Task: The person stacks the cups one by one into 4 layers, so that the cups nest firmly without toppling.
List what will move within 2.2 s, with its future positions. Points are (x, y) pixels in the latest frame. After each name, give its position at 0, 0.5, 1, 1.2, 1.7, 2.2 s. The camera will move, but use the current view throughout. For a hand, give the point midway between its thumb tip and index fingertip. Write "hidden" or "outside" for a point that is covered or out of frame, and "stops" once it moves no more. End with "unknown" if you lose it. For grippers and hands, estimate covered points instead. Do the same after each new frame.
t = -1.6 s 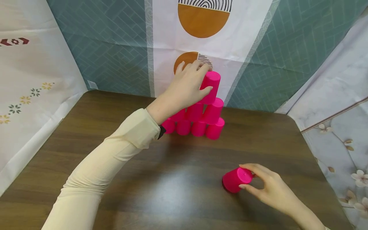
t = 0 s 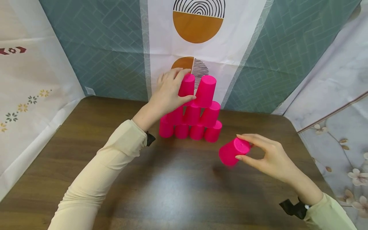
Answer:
pink plastic cup: (233, 152) (216, 125) (206, 93) (203, 75) (204, 56) (200, 62)
left hand: (191, 83) (212, 110) (206, 91) (201, 77) (202, 56) (199, 60)
right hand: (237, 149) (222, 120) (216, 85) (213, 80) (211, 58) (206, 64)

